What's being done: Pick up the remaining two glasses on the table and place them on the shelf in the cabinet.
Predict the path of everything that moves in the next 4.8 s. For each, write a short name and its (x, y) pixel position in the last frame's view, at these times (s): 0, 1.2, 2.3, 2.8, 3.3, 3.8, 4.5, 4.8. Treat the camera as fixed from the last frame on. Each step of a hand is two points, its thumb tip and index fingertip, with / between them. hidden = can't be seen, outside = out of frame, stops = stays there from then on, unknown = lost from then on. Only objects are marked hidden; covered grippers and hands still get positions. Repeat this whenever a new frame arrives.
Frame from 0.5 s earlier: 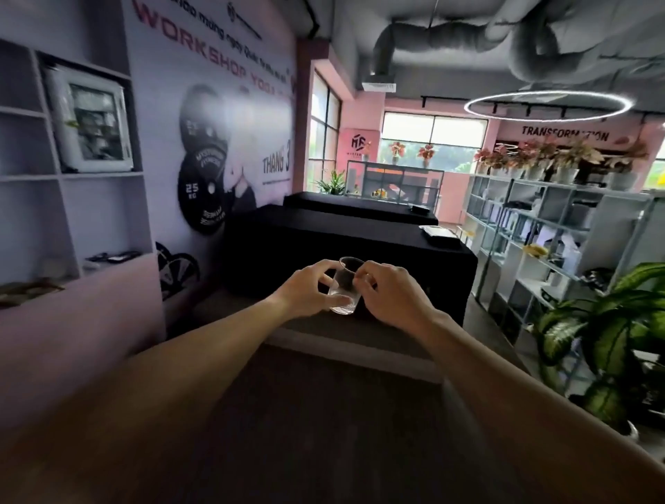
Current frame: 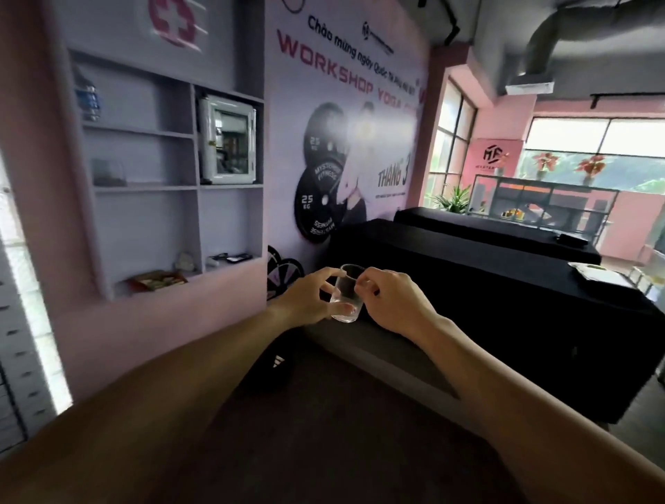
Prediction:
clear drinking glass: (347, 293) (249, 201) (162, 164) (137, 162) (133, 160) (137, 155) stops
clear drinking glass: hidden (96, 171) (96, 171) (96, 171) (96, 171) (96, 171) (107, 165) (124, 159)
left hand: (353, 312)/(346, 276) (246, 219)/(237, 205) (151, 181)/(135, 177) (122, 175)/(113, 180) (112, 185)/(105, 184) (110, 180)/(101, 184) (92, 178)/(89, 175) (111, 170)/(99, 169)
right hand: (357, 285)/(355, 288) (245, 209)/(244, 211) (151, 174)/(149, 175) (118, 169)/(113, 168) (113, 178)/(112, 173) (110, 179)/(103, 177) (91, 168)/(86, 165) (105, 162)/(108, 161)

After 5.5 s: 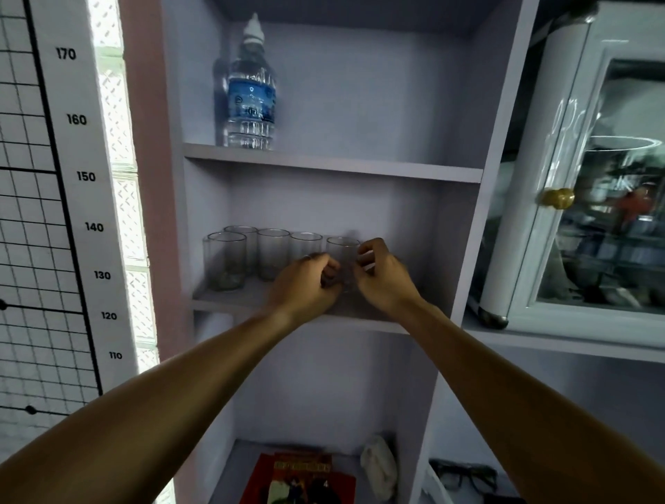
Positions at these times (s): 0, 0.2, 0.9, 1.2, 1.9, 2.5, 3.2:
clear drinking glass: (343, 262) (339, 258) (313, 264) stops
clear drinking glass: (226, 260) (226, 260) (264, 264) (220, 254) (335, 273) (375, 270) (363, 263)
left hand: (341, 282)/(339, 271) (339, 280)/(339, 267) (272, 292)/(273, 299) (228, 280)/(227, 268) (345, 290)/(327, 293) (376, 302)/(370, 289) (314, 277)/(301, 236)
right hand: (354, 265)/(360, 251) (350, 263)/(354, 250) (280, 262)/(275, 243) (237, 247)/(232, 247) (349, 266)/(349, 261) (381, 272)/(387, 248) (347, 283)/(351, 240)

